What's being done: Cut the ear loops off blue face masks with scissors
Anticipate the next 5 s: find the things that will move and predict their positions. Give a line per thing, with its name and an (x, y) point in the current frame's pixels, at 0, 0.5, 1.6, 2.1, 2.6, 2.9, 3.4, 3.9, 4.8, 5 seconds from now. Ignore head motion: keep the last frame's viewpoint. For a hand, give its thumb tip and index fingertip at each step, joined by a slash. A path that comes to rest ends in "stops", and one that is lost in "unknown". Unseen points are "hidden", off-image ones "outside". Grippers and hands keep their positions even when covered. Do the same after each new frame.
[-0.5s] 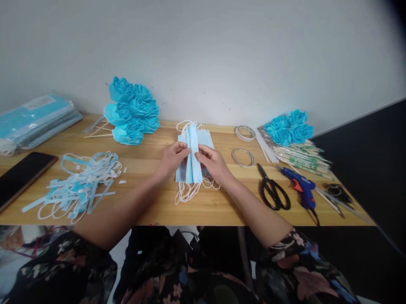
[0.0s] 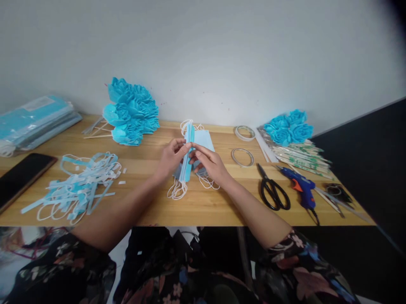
thick stack of blue face masks: (187, 154) (191, 148) outside (28, 111) (3, 103) stops
thin stack of blue face masks: (202, 142) (202, 142) (202, 142) (202, 142) (204, 149) (198, 156) (200, 157) (192, 161) (223, 121) (223, 121)
left hand: (192, 145)/(188, 146) (185, 137)/(184, 138) outside (60, 117)/(37, 113) (55, 121)/(45, 94) (173, 164)/(172, 156) (178, 158)/(174, 151) (181, 163)/(175, 151) (189, 147)/(173, 129) (195, 146)/(188, 136)
right hand: (194, 153)/(186, 144) (200, 147)/(192, 139) (205, 145)/(201, 144) (227, 134)/(225, 134) (208, 150)/(213, 148) (204, 152)/(205, 152) (205, 152)/(204, 151) (192, 165)/(187, 150) (221, 139)/(219, 135) (223, 141)/(218, 133)

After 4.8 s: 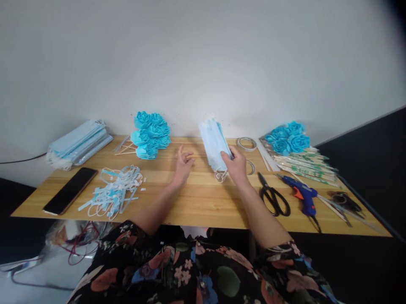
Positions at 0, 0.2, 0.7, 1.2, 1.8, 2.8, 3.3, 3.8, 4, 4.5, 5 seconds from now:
thin stack of blue face masks: (215, 145) (216, 144) (198, 157) (205, 157) (216, 152) (214, 158) (196, 143) (205, 159) (204, 159) (199, 166) (197, 176)
left hand: (195, 160)/(182, 145) (200, 159)/(194, 151) (197, 156)/(197, 153) (204, 161)/(200, 158) (197, 156)/(203, 162) (207, 167)/(202, 162) (197, 161)/(197, 160) (196, 154)/(195, 151) (201, 158)/(199, 156) (199, 158)/(194, 155) (182, 149)/(180, 150)
right hand: (221, 153)/(220, 149) (223, 154)/(219, 148) (212, 156)/(214, 142) (208, 161)/(207, 157) (217, 155)/(213, 153) (215, 156)/(211, 153) (209, 159)/(205, 149) (212, 156)/(209, 151) (213, 155)/(208, 151) (205, 164)/(205, 167) (203, 172)/(204, 174)

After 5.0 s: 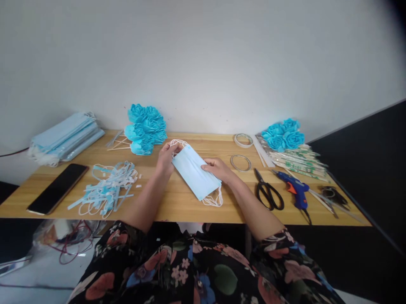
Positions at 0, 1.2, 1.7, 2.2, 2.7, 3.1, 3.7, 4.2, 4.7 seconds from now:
thin stack of blue face masks: (195, 171) (189, 151) (183, 149) (199, 153) (203, 143) (194, 155) (197, 158) (192, 162) (189, 159)
left hand: (180, 144)/(177, 145) (192, 151)/(190, 148) (185, 147)/(183, 144) (196, 153)/(193, 148) (179, 145)/(174, 142) (194, 154)/(189, 148) (197, 158)/(193, 151) (192, 161)/(194, 151) (191, 157)/(192, 148)
right hand: (201, 167)/(201, 170) (198, 165)/(196, 155) (208, 154)/(202, 150) (212, 152)/(206, 146) (214, 147)/(210, 145) (201, 158)/(200, 156) (203, 153)/(204, 158) (214, 145)/(212, 156) (203, 160)/(196, 153)

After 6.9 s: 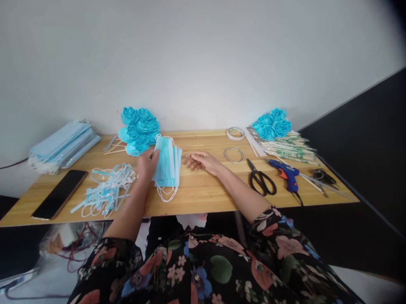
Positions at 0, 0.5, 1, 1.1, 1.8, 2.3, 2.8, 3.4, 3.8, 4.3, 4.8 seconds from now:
single blue face mask: (164, 159) (159, 165) (180, 157) (186, 164) (200, 160) stops
blue mask rose on a stick: (134, 149) (131, 161) (130, 168) (130, 168) (130, 168) (130, 168) (130, 168) (129, 167) (132, 148) (134, 146) (136, 148)
blue mask rose on a stick: hidden hidden (134, 155) (134, 155) (134, 155) (137, 151) (133, 139) (123, 131) (116, 123) (118, 132) (133, 133)
left hand: (158, 151)/(153, 159) (158, 152)/(157, 157) (181, 154)/(178, 160) (182, 155)/(176, 162) (123, 142)/(128, 139) (127, 151)/(128, 152) (124, 142)/(124, 145) (116, 138)/(117, 141) (111, 134)/(113, 138) (113, 139)/(116, 142) (126, 139)/(130, 141)
right hand: (189, 156)/(186, 158) (183, 166)/(177, 160) (194, 151)/(183, 152) (192, 152)/(185, 154) (205, 147)/(206, 136) (201, 152)/(198, 146) (176, 152)/(170, 145) (128, 173)/(120, 161) (134, 152)/(117, 142) (135, 150)/(129, 141) (140, 149)/(137, 141)

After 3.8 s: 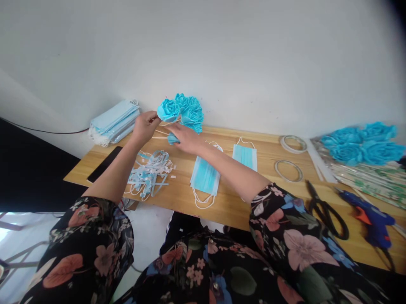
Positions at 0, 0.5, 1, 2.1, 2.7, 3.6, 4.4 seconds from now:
blue mask rose on a stick: (168, 110) (166, 119) (178, 122) (178, 125) (177, 126) (178, 125) hidden
left hand: (159, 120)/(160, 124) (158, 125)/(160, 129) (169, 127)/(172, 129) (168, 127)/(170, 130) (165, 130)/(168, 127) (165, 127)/(163, 121) (179, 126)/(166, 104)
right hand: (175, 142)/(162, 129) (176, 141)/(172, 130) (182, 140)/(180, 131) (180, 149)/(174, 141) (180, 150)/(173, 142) (241, 156)/(235, 148) (240, 158)/(233, 151)

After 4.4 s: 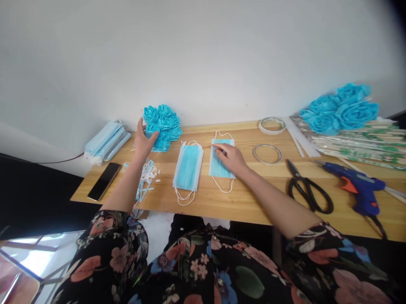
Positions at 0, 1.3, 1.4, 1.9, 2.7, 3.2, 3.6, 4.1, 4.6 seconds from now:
left hand: (157, 133)/(141, 118) (185, 122)/(181, 110) (185, 118)/(179, 107) (182, 133)/(177, 119) (182, 152)/(183, 143) (170, 151)/(169, 141) (160, 134)/(161, 127) (180, 161)/(184, 158) (185, 163)/(190, 161)
right hand: (217, 151)/(210, 146) (216, 151)/(210, 149) (216, 151)/(210, 149) (216, 151)/(210, 150) (216, 152)/(210, 150) (216, 151)/(210, 150) (217, 151)/(210, 150) (223, 148)/(216, 146) (225, 147)/(218, 145)

